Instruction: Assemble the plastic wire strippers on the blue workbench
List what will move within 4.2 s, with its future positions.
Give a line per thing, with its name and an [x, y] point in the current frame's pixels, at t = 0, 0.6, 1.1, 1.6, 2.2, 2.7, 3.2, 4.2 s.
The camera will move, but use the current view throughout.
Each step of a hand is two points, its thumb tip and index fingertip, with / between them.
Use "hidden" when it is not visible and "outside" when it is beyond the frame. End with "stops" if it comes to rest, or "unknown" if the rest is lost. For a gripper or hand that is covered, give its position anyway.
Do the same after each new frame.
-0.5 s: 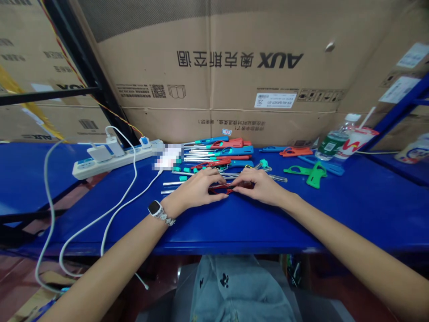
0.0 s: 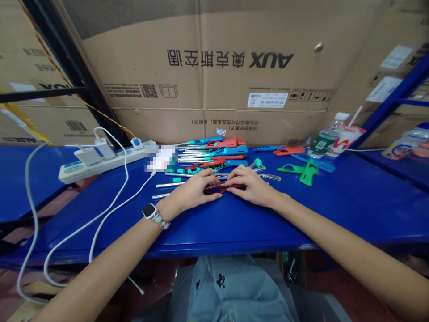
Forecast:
right hand: [228, 189]/[221, 189] [230, 187]/[222, 189] [234, 189]/[223, 190] [234, 193]/[223, 191] [234, 193]/[224, 189] [235, 193]/[224, 191] [235, 193]/[223, 188] [230, 195]/[222, 185]

